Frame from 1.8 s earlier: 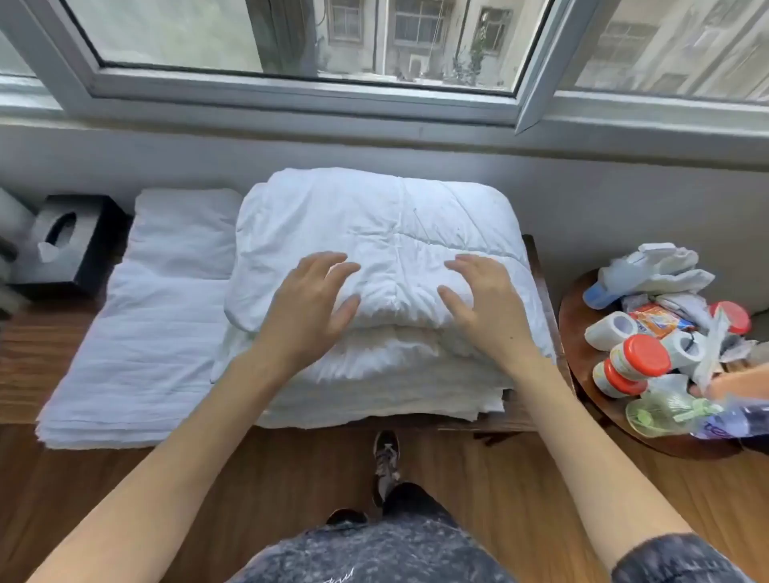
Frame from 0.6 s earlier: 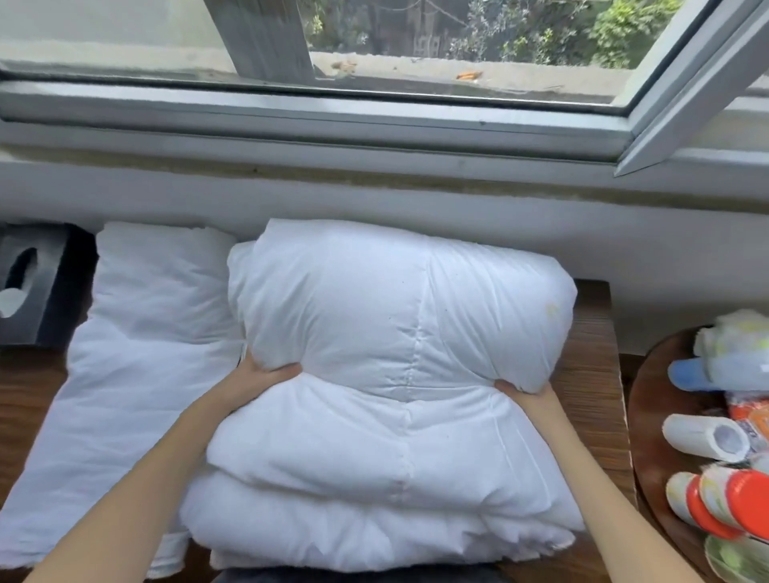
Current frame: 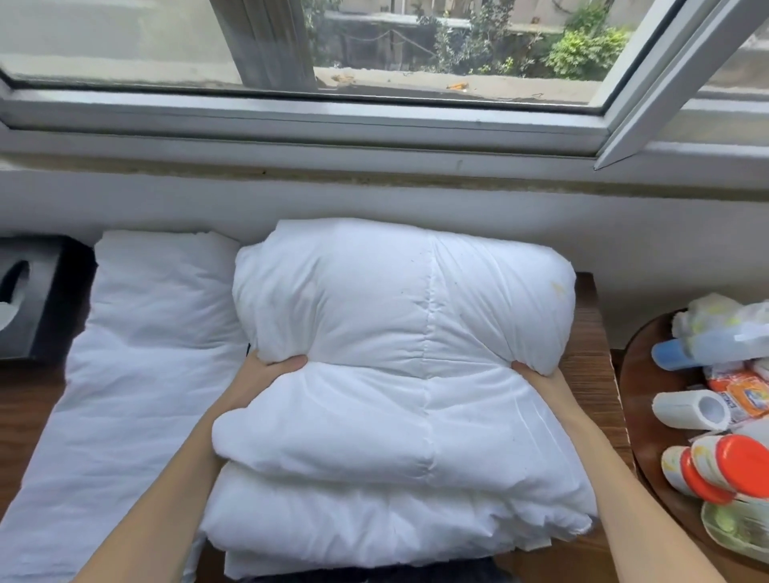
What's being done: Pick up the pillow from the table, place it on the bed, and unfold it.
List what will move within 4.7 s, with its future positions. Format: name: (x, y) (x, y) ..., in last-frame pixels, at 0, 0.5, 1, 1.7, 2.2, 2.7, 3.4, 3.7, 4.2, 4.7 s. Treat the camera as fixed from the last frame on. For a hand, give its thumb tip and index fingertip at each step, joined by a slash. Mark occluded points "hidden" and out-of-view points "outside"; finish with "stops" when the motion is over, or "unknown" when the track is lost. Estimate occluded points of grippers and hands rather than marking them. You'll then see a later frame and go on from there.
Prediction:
white quilt: (406, 385) (466, 491) outside outside outside outside outside outside outside outside

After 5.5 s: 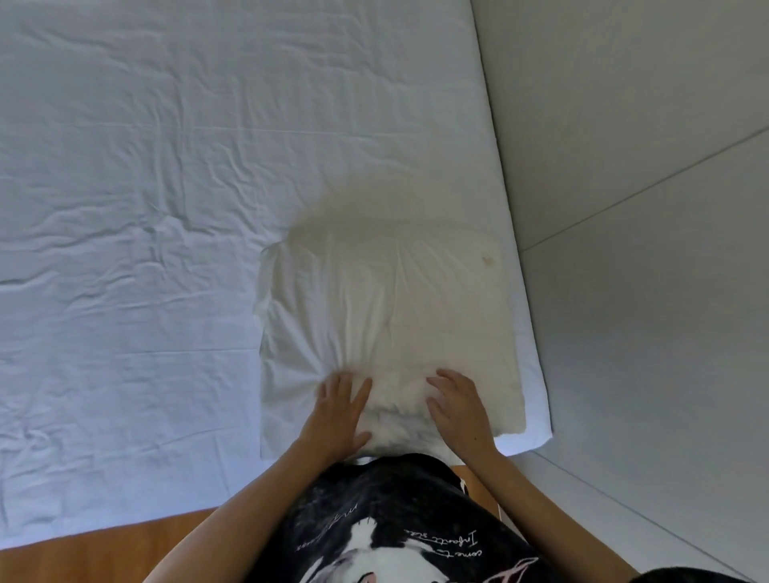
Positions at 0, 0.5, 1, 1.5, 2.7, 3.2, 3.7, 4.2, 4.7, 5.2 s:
white quilt: (390, 337) (394, 338) (397, 340) (390, 327) (386, 324) (397, 280) (380, 233) (378, 246) (375, 252) (373, 253)

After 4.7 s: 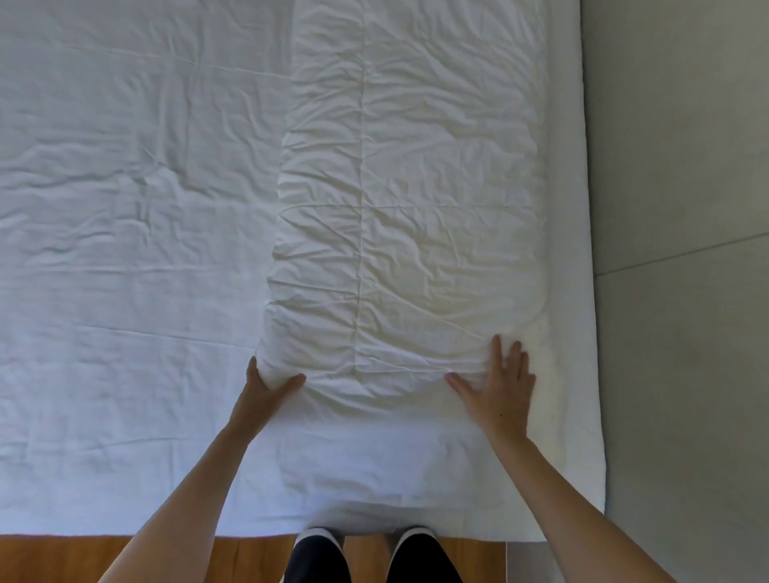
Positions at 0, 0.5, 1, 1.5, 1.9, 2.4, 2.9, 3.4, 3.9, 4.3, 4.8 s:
white quilt: (408, 246) (405, 248) (407, 257) (307, 287) (79, 404) (89, 377) outside (46, 271) (71, 267) (77, 266) (107, 272)
left hand: (306, 377)/(264, 356) (304, 370)/(290, 356) (307, 367)/(310, 368) (137, 377)/(156, 361) outside outside outside outside outside outside (6, 385)/(10, 388)
right hand: (447, 376)/(495, 339) (483, 359)/(545, 336) (499, 373)/(517, 370) (403, 429)/(430, 429) outside (136, 566)/outside outside (153, 350)/(179, 327) (168, 273)/(192, 240) (227, 202)/(273, 157) (298, 213)/(345, 221)

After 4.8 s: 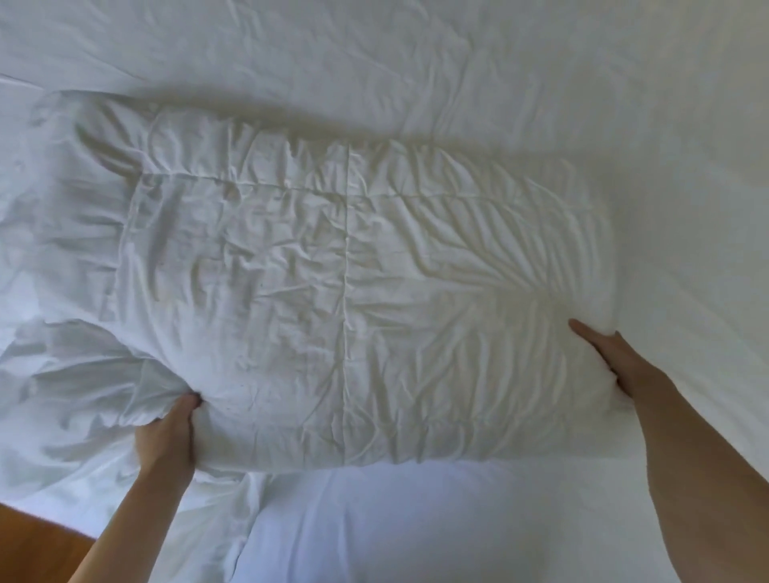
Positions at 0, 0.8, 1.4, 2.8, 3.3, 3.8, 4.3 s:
white quilt: (324, 301) (648, 381) outside (683, 404) (628, 388) (514, 322) (443, 326)
left hand: (200, 396)/(190, 394) (544, 267)/(556, 240) (660, 523)/(667, 440) outside outside outside/(137, 329) outside
right hand: (565, 321)/(577, 330) outside outside outside outside outside (17, 274)/(74, 256)

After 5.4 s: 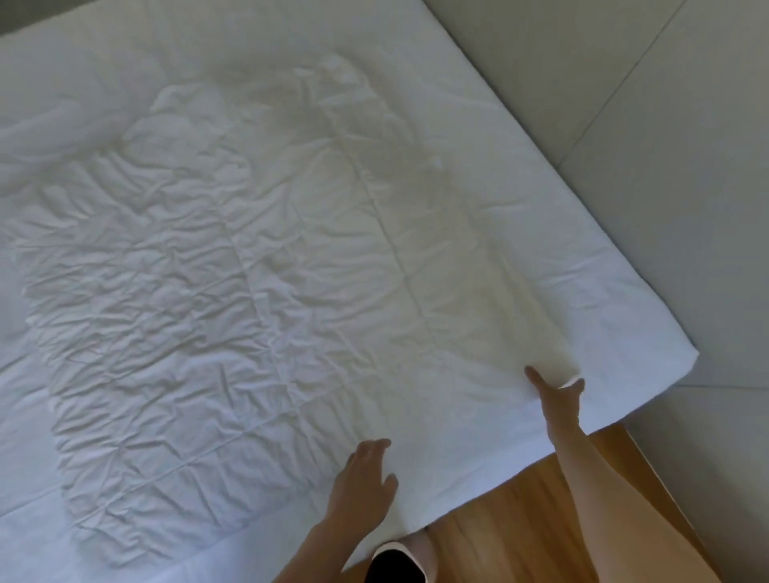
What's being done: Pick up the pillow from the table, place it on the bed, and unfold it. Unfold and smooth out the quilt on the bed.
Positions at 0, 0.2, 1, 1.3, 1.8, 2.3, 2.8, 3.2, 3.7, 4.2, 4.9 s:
white quilt: (282, 313) (287, 306) (261, 310) (219, 341) (72, 424) outside outside (106, 411) stops
left hand: (390, 465)/(387, 429) (381, 464)/(373, 430) (189, 469)/(172, 462) outside outside outside outside outside outside outside outside
right hand: (523, 367)/(567, 374) (520, 354)/(541, 363) (169, 515)/(169, 515) (78, 341)/(163, 332) outside outside outside outside outside outside outside

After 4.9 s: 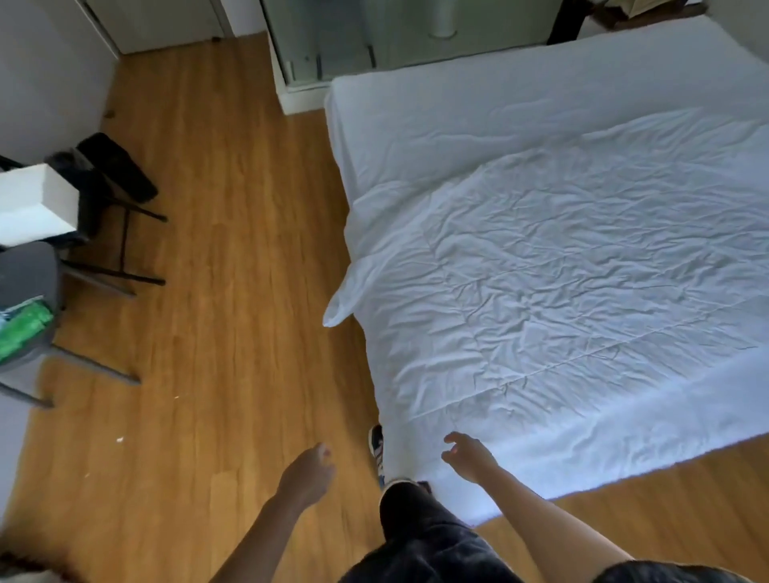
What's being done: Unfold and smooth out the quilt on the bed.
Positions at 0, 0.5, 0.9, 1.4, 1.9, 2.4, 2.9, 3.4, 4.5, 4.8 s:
white quilt: (565, 282) (565, 282) (565, 282) (565, 282) (565, 282) (522, 322) (540, 258) (504, 195) (462, 132) (463, 138)
left hand: (332, 462)/(330, 450) (273, 289)/(275, 287) (252, 217)/(255, 220) (289, 172)/(295, 177) (367, 180)/(368, 181) (400, 198)/(400, 201) (400, 121)/(406, 127) (376, 59)/(385, 65) (368, 7)/(370, 17) (364, 21)/(365, 28)
right hand: (444, 453)/(443, 439) (369, 312)/(376, 309) (331, 254)/(343, 258) (337, 224)/(345, 232) (394, 208)/(417, 226) (392, 197)/(398, 206) (394, 119)/(404, 127) (375, 58)/(379, 67) outside/(348, 3) (332, 0)/(341, 6)

